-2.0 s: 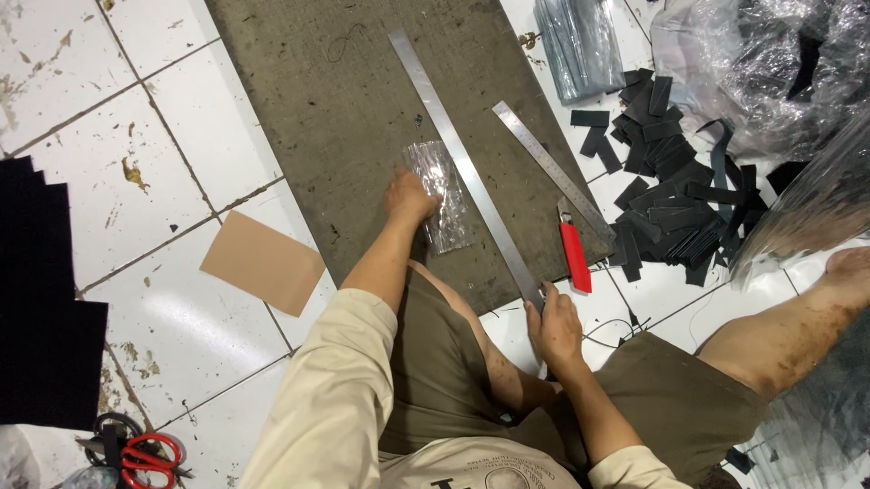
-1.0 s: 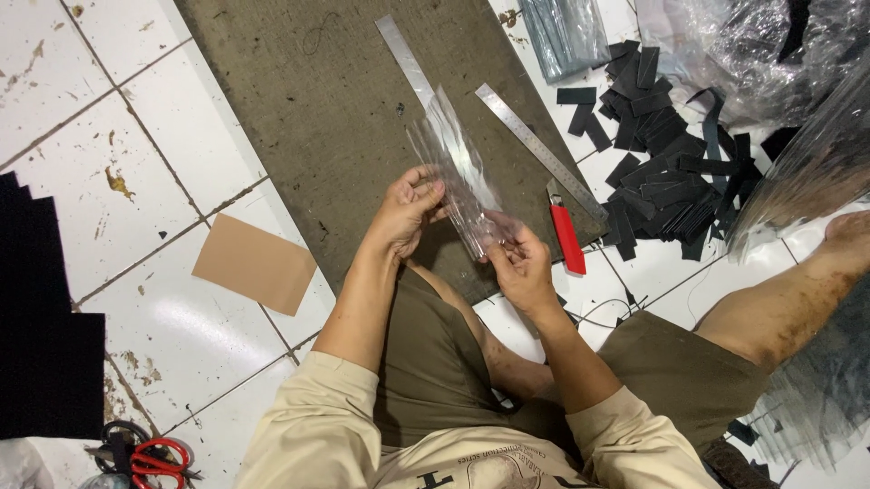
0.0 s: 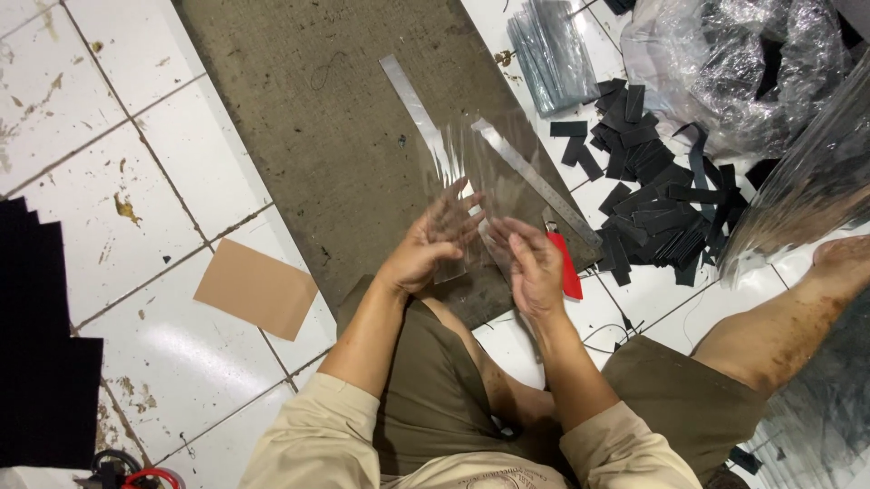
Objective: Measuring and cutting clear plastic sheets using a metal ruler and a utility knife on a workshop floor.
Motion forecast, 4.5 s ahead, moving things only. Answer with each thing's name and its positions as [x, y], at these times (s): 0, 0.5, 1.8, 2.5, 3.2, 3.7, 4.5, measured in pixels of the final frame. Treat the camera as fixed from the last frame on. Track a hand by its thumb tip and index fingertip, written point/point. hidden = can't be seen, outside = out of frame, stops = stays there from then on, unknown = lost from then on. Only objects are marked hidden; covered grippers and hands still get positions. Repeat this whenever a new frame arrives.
clear plastic sheets: [478, 204] [523, 223] [500, 263] [478, 287] [490, 255] [482, 251] [488, 243]
left hand: [463, 256]/[459, 181] [484, 256]/[484, 205] [435, 251]/[474, 238] [474, 289]/[479, 263] [472, 256]/[459, 239] [485, 236]/[474, 218] [473, 220]/[470, 227]
right hand: [516, 237]/[511, 220] [520, 215]/[517, 199] [540, 261]/[520, 248] [516, 268]/[500, 258] [520, 246]/[513, 224] [507, 248]/[504, 237] [528, 248]/[514, 235]

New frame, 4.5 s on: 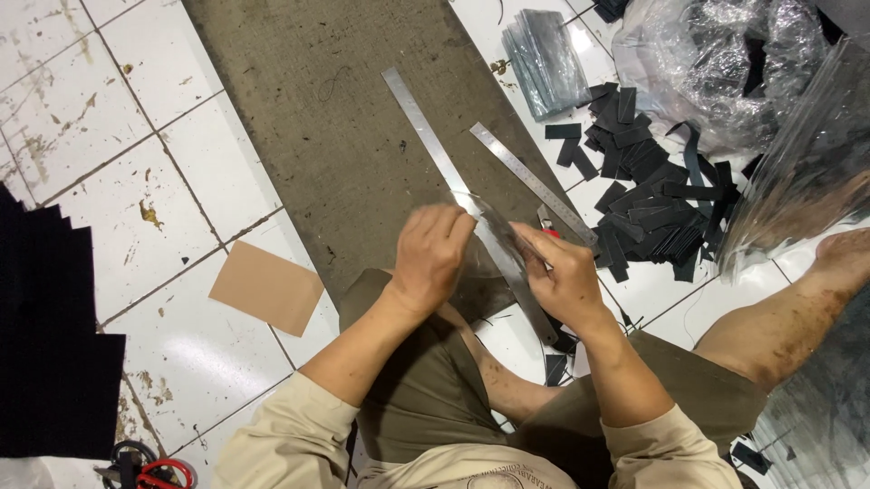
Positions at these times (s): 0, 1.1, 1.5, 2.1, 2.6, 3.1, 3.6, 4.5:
clear plastic sheets: [487, 242] [474, 217] [434, 217] [424, 215] [426, 218] [427, 218] [434, 224] [434, 209]
long steel ruler: [469, 209] [469, 209] [469, 209] [469, 209] [469, 209] [460, 215] [477, 209] [434, 218]
short steel ruler: [534, 185] [534, 185] [534, 185] [534, 185] [534, 185] [534, 185] [534, 185] [523, 199]
left hand: [472, 219]/[469, 226] [502, 242]/[501, 184] [427, 210]/[408, 159] [442, 258]/[437, 199] [435, 276]/[431, 203] [435, 279]/[446, 205] [447, 270]/[439, 197] [448, 279]/[430, 200]
right hand: [526, 248]/[512, 234] [500, 210]/[496, 193] [461, 206]/[461, 204] [446, 224]/[449, 195] [450, 226]/[453, 196] [502, 311]/[515, 285] [504, 315]/[513, 290] [532, 218]/[548, 206]

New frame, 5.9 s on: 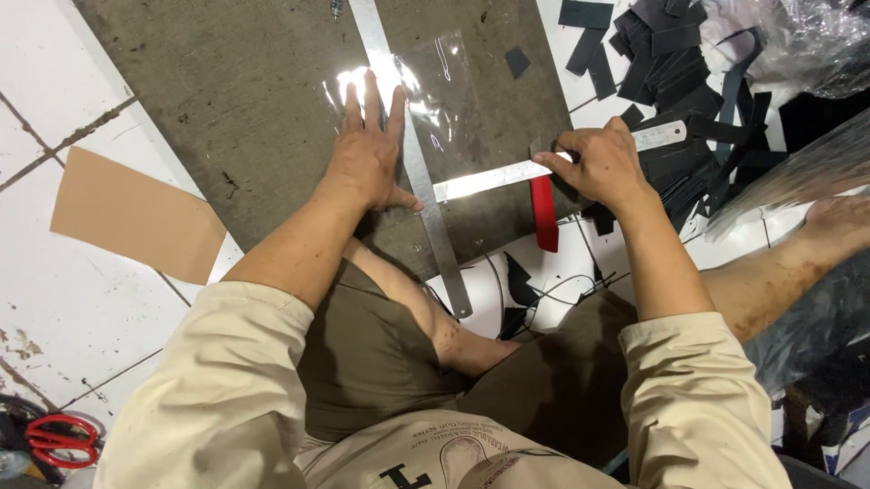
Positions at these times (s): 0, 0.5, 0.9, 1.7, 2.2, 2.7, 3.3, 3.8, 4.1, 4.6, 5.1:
short steel ruler: [560, 162] [557, 161] [557, 160] [548, 39] [537, 38] [536, 38] [534, 37] [536, 38] [535, 40] [557, 100] [561, 155]
right hand: [537, 158]/[565, 161] [534, 157]/[564, 160] [534, 157]/[563, 156] [520, 33]/[554, 42] [512, 36]/[547, 43] [512, 36]/[545, 41] [511, 35]/[544, 42] [512, 37]/[544, 42] [512, 36]/[544, 43] [543, 96]/[569, 106] [537, 153]/[563, 152]

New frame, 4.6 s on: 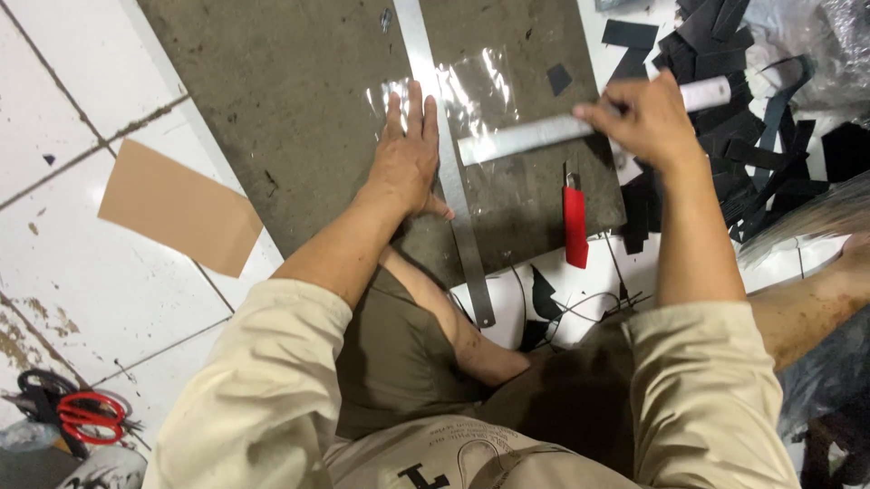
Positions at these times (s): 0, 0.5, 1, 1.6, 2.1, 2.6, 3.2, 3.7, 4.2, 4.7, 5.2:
short steel ruler: [594, 121] [594, 176] [594, 173] [592, 172] [585, 135] [576, 137] stops
red utility knife: [575, 221] [575, 221] [575, 221] [575, 221] [575, 221] [578, 219] [465, 113] [461, 144] [487, 258] [469, 136] [455, 130]
right hand: [577, 115]/[603, 127] [568, 171]/[594, 172] [566, 167]/[593, 173] [563, 168]/[591, 175] [595, 157]/[599, 145] [562, 214]/[568, 196] [460, 134]/[455, 86] [473, 165]/[467, 115] [494, 278]/[490, 233] [473, 159]/[464, 115] [461, 133]/[458, 99]

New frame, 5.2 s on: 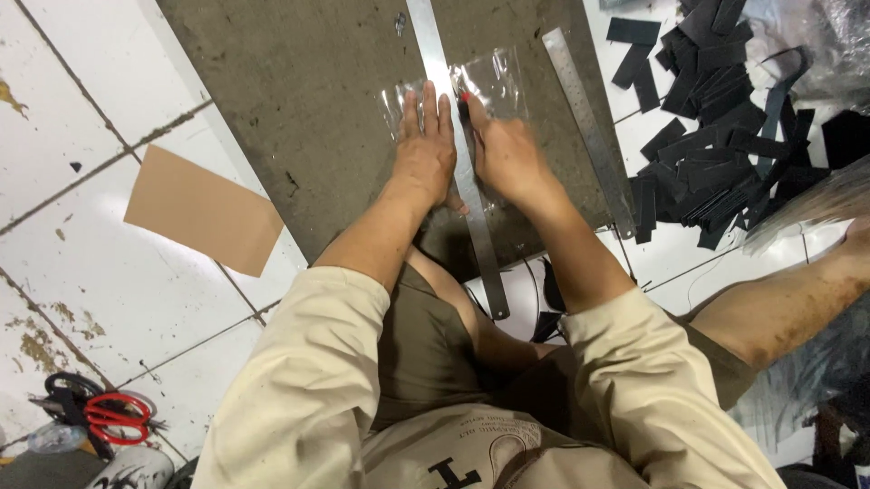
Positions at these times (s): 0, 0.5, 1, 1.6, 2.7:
clear plastic sheets: [462, 139] [462, 139] [462, 139] [462, 139] [586, 62]
long steel ruler: [453, 132] [450, 126] [451, 131] [453, 127] [455, 112]
red utility knife: [473, 125] [504, 242] [490, 137] [480, 149] [650, 112]
left hand: [459, 210]/[438, 97] [461, 208]/[439, 90] [459, 214]/[440, 97] [447, 190]/[443, 93] [470, 212]/[448, 93]
right hand: [477, 128]/[473, 95] [513, 264]/[504, 219] [497, 158]/[489, 116] [488, 163]/[475, 127] [604, 111]/[620, 104]

